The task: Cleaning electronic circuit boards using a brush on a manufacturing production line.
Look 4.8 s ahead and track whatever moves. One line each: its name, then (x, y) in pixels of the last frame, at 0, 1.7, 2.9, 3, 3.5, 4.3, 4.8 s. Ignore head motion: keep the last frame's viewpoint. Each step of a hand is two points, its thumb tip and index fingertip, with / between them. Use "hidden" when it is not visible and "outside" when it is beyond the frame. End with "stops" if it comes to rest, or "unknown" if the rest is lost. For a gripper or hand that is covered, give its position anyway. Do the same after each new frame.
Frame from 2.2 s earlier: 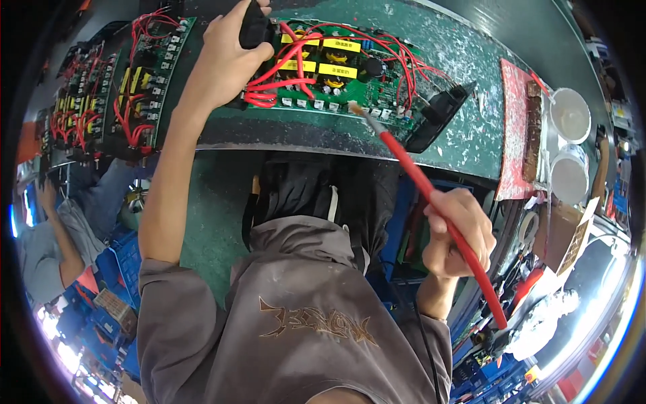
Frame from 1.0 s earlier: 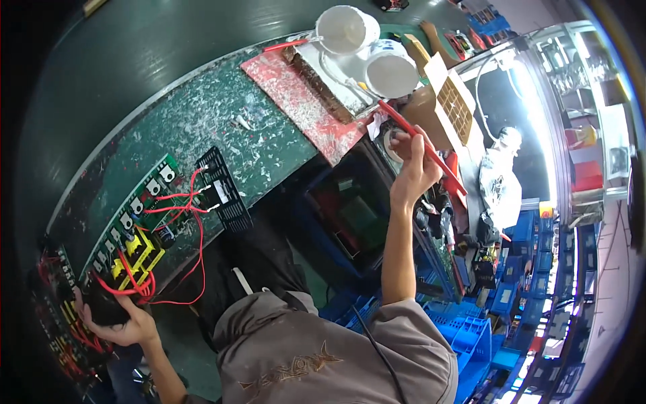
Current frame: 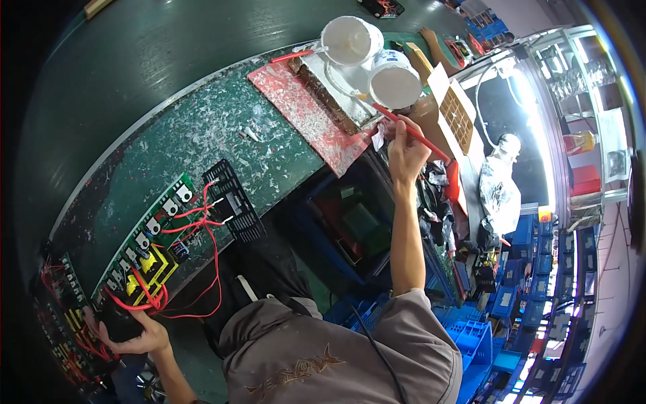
red-handled brush: (407, 126) (230, 313) (207, 302) (211, 287) (231, 263) (277, 238) (300, 215)
green circuit board with red wires: (161, 247) (152, 264) (149, 264) (148, 263) (151, 264) (158, 261) (157, 258)
left hand: (122, 302)/(96, 318) (138, 297)/(109, 320) (133, 295)/(104, 316) (133, 295)/(104, 315) (133, 297)/(104, 321) stops
right hand: (402, 123)/(399, 117) (279, 342)/(275, 328) (241, 332)/(231, 320) (250, 331)/(244, 317) (280, 306)/(273, 284) (341, 282)/(331, 254) (361, 248)/(346, 218)

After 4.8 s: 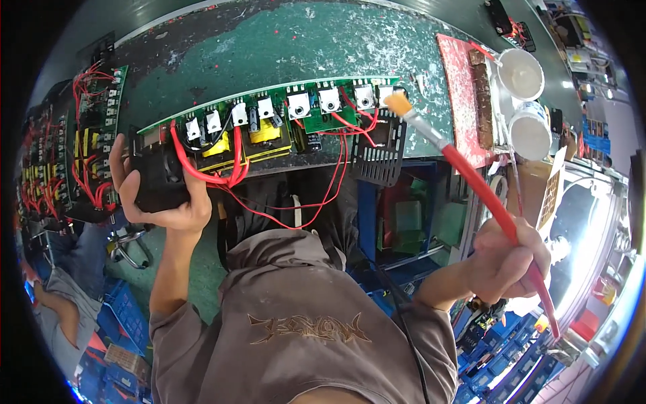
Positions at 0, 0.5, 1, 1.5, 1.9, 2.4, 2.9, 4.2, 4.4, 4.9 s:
red-handled brush: (483, 194) (448, 215) (428, 212) (385, 231) (432, 207) (466, 196) (471, 192) (488, 200) (489, 203) (498, 204)
green circuit board with red wires: (264, 126) (265, 130) (262, 132) (262, 133) (261, 113) (259, 98) (243, 51) hidden hidden hidden
green circuit board with red wires: (510, 27) (510, 27) (510, 27) (510, 27) (510, 27) (510, 27) (510, 27) outside outside outside
left hand: (187, 153)/(125, 166) (189, 156)/(128, 170) (192, 157)/(136, 168) (193, 155)/(145, 169) (185, 132)/(146, 129) (185, 115)/(147, 59) (150, 32)/(161, 18) outside outside outside
right hand: (522, 254)/(519, 224) (490, 284)/(497, 262) (467, 288)/(477, 253) (433, 313)/(438, 261) (486, 279)/(488, 257) (503, 238)/(499, 217) (500, 226)/(496, 210) (501, 223)/(494, 215) (498, 224)/(492, 217) (503, 226)/(500, 215)

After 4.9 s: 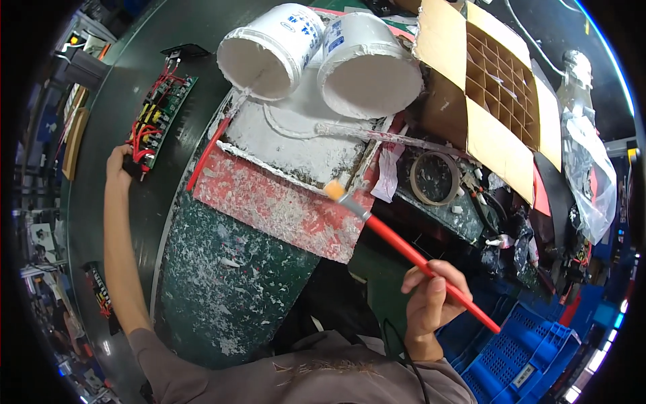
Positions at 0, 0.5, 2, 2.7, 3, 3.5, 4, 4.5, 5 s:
red-handled brush: (412, 256) (444, 188) (380, 197) (347, 271) (362, 277) (356, 276) (353, 285) (366, 278) (364, 271)
green circuit board with red wires: (161, 113) (125, 254) (193, 342) (194, 348) (193, 350) (196, 338) (195, 341) (197, 340) (196, 335)
left hand: (127, 149)/(125, 146) (105, 295)/(104, 271) (226, 367)/(192, 355) (216, 354)/(189, 348) (224, 354)/(187, 344) (218, 344)/(195, 335) (222, 332)/(184, 322) (230, 332)/(186, 319) (224, 318)/(189, 312)
right hand: (439, 281)/(432, 257) (442, 184)/(434, 162) (407, 223)/(389, 179) (393, 314)/(373, 270) (410, 319)/(392, 278) (399, 317)/(381, 277) (400, 326)/(380, 291) (412, 316)/(394, 284) (413, 309)/(394, 276)

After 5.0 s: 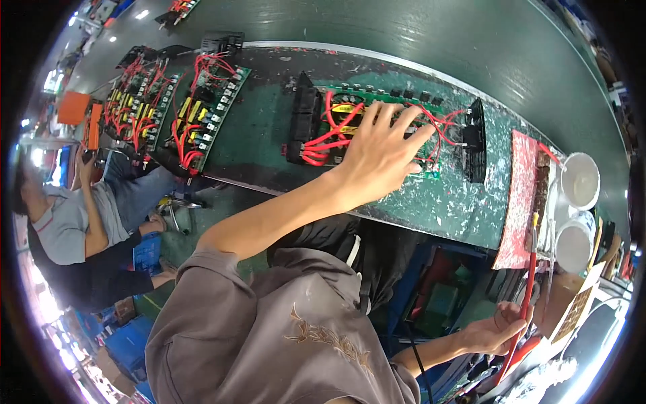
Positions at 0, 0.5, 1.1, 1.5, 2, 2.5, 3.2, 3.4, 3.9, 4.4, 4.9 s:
red-handled brush: (529, 288) (532, 270) (532, 303) (521, 299) (518, 299) (515, 304) (517, 295) (517, 298) (514, 313) (517, 306) (514, 306)
green circuit board with red wires: (384, 131) (393, 135) (404, 133) (390, 135) (387, 133) (387, 132) (388, 136) (391, 134) (384, 136) (379, 134) (384, 136)
left hand: (416, 168)/(430, 129) (389, 125)/(351, 101) (394, 124)/(355, 115) (380, 117)/(361, 92) (393, 120)/(374, 96) (401, 115)/(400, 85) (399, 117)/(398, 100) (397, 118)/(399, 100) (434, 126)/(427, 110) (430, 125)/(427, 112) (354, 103)/(362, 87)
right hand: (526, 325)/(530, 304) (534, 309)/(534, 293) (532, 317)/(537, 296) (520, 327)/(527, 307) (516, 329)/(522, 310) (513, 334)/(521, 316) (515, 326)/(521, 306) (515, 330)/(520, 311) (510, 337)/(514, 321) (515, 331)/(521, 313) (512, 334)/(518, 316)

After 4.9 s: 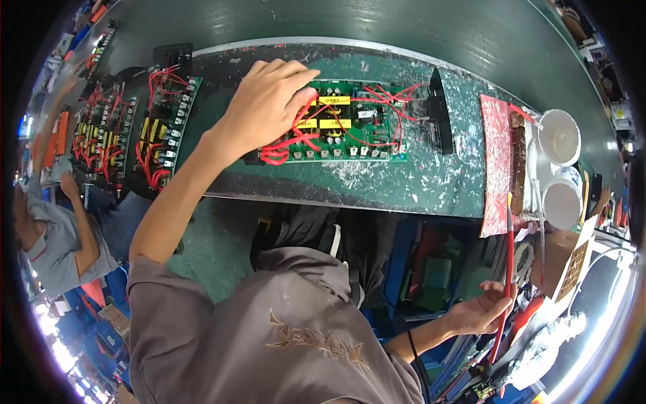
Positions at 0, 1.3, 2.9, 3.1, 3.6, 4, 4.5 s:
red-handled brush: (509, 273) (444, 255) (431, 261) (372, 246) (350, 229) (357, 231) (374, 231)
left hand: (308, 91)/(315, 74) (329, 115)/(332, 108) (303, 126)/(315, 99) (298, 111)/(298, 68) (286, 97)/(270, 46) (277, 91)/(268, 59) (276, 93)/(267, 59)
right hand: (511, 301)/(514, 282) (451, 290)/(462, 266) (444, 302)/(452, 272) (377, 269)/(388, 243) (345, 237)/(355, 213) (351, 237)/(362, 216) (367, 234)/(375, 214)

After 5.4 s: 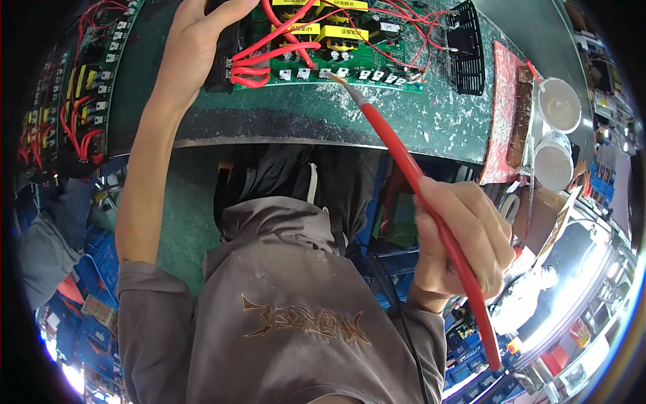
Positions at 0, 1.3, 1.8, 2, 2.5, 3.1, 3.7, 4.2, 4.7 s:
red-handled brush: (426, 197) (462, 186) (466, 190) (465, 195) (465, 195) (467, 193) (503, 228) (513, 249) (512, 242)
green circuit board with red wires: hidden (348, 41) (348, 43) (348, 44) (349, 43) (337, 43) (305, 29) (305, 18) (338, 13)
right hand: (408, 212)/(437, 179) (436, 195)/(468, 171) (456, 188)/(473, 168) (459, 198)/(475, 177) (463, 197)/(476, 178) (463, 207)/(476, 188) (496, 245)/(502, 234) (512, 249)/(518, 246) (514, 236)/(515, 236)

